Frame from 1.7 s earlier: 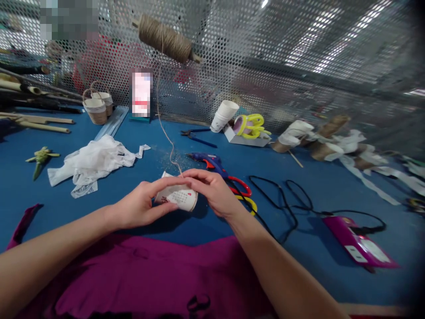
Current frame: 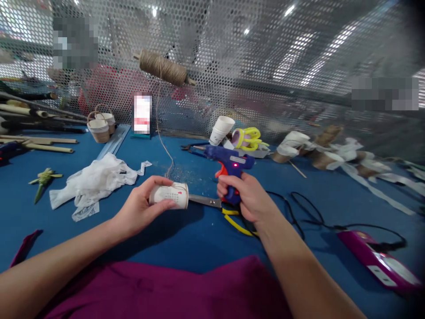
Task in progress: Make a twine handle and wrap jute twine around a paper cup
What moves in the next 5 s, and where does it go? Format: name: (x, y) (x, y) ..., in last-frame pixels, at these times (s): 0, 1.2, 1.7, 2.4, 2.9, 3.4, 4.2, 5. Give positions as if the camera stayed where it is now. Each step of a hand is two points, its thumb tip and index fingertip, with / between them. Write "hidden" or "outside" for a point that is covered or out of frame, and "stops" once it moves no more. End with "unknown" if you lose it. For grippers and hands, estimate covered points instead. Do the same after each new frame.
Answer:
white paper cup: (171, 195) (159, 195) stops
blue hot glue gun: (230, 164) (221, 180) (224, 186) (225, 190) stops
jute twine strand: (169, 154) (165, 154) (163, 151) (161, 152) stops
left hand: (174, 201)/(170, 187) (162, 183)/(158, 181) (159, 184)/(157, 177) (160, 186)/(158, 179) (160, 187)/(158, 180) (161, 188)/(160, 183) (162, 188)/(160, 181) (162, 187)/(160, 179)
right hand: (216, 174)/(217, 178) (205, 194)/(204, 195) (207, 202)/(214, 209) (208, 204)/(214, 207) (209, 206)/(213, 207) (210, 207)/(219, 211) (209, 205)/(211, 202) (209, 207)/(212, 206)

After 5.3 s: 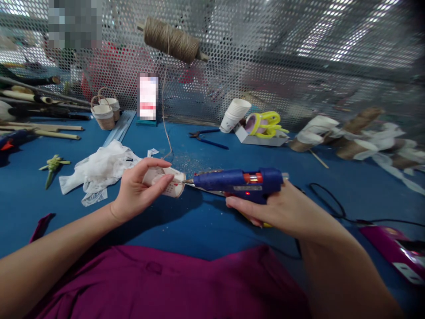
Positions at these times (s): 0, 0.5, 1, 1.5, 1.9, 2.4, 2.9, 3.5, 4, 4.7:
blue hot glue gun: (242, 183) (243, 181) (243, 183) (243, 182) (244, 178) (244, 179) (243, 178) (244, 179) (242, 183) (241, 170)
right hand: (224, 199)/(229, 201) (224, 197)/(227, 196) (225, 200)/(231, 203) (224, 199)/(228, 200) (226, 194)/(224, 189) (224, 194)/(223, 190) (224, 194)/(223, 190) (225, 195)/(222, 191) (225, 200)/(239, 208) (224, 188)/(226, 196)

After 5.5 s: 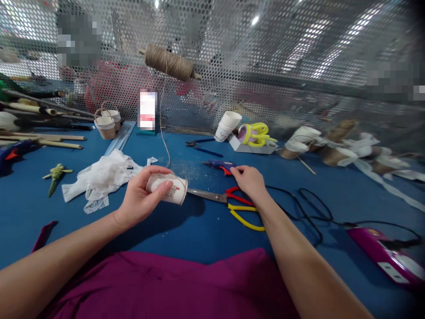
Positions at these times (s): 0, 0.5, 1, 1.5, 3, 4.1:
white paper cup: (170, 189) (180, 205) (179, 205) (179, 205) (177, 201) (180, 198)
jute twine strand: (167, 149) (171, 158) (172, 160) stops
left hand: (169, 182)/(169, 175) (185, 203)/(184, 189) (184, 200)/(183, 188) (184, 202)/(182, 190) (179, 195)/(178, 190) (181, 192)/(181, 173)
right hand: (230, 167)/(231, 169) (190, 198)/(191, 199) (192, 197)/(199, 197) (191, 196)/(191, 189) (196, 186)/(188, 190) (203, 190)/(192, 184)

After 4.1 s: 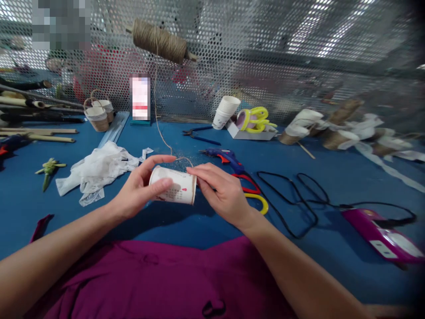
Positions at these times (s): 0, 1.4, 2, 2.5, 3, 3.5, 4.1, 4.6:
white paper cup: (174, 186) (172, 188) (168, 191) (169, 190) (170, 191) (169, 188) (166, 183) (162, 179)
blue hot glue gun: (226, 157) (226, 157) (226, 157) (226, 157) (226, 157) (225, 157) (228, 143) (220, 159)
left hand: (173, 180)/(174, 162) (177, 193)/(182, 176) (175, 185)/(182, 171) (176, 185)/(178, 179) (176, 188)/(181, 178) (175, 182)/(177, 178) (170, 176)/(174, 172) (161, 170)/(168, 171)
right hand: (197, 178)/(186, 172) (192, 184)/(180, 178) (188, 189)/(173, 181) (190, 185)/(174, 180) (189, 187)/(178, 184) (231, 150)/(229, 146) (221, 159)/(224, 158) (206, 176)/(205, 176)

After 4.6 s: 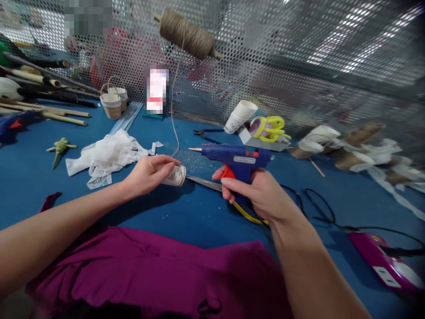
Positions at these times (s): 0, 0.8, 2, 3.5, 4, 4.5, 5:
blue hot glue gun: (237, 161) (215, 175) (215, 176) (214, 174) (213, 173) stops
right hand: (220, 177)/(217, 177) (206, 184)/(212, 194) (205, 185)/(207, 188) (206, 184)/(210, 190) (204, 182)/(205, 185) stops

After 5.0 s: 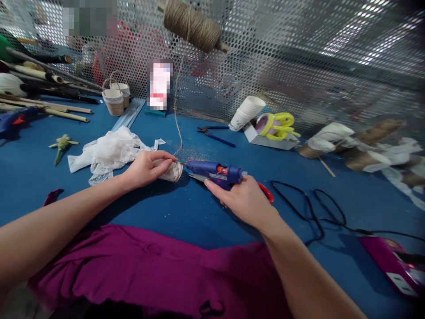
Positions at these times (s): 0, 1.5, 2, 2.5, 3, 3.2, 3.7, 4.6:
right hand: (208, 180)/(208, 185) (208, 189)/(216, 197) (208, 184)/(213, 189) (207, 180)/(207, 182) (209, 184)/(214, 192) (209, 186)/(215, 195) (209, 185)/(213, 193) (209, 183)/(214, 191)

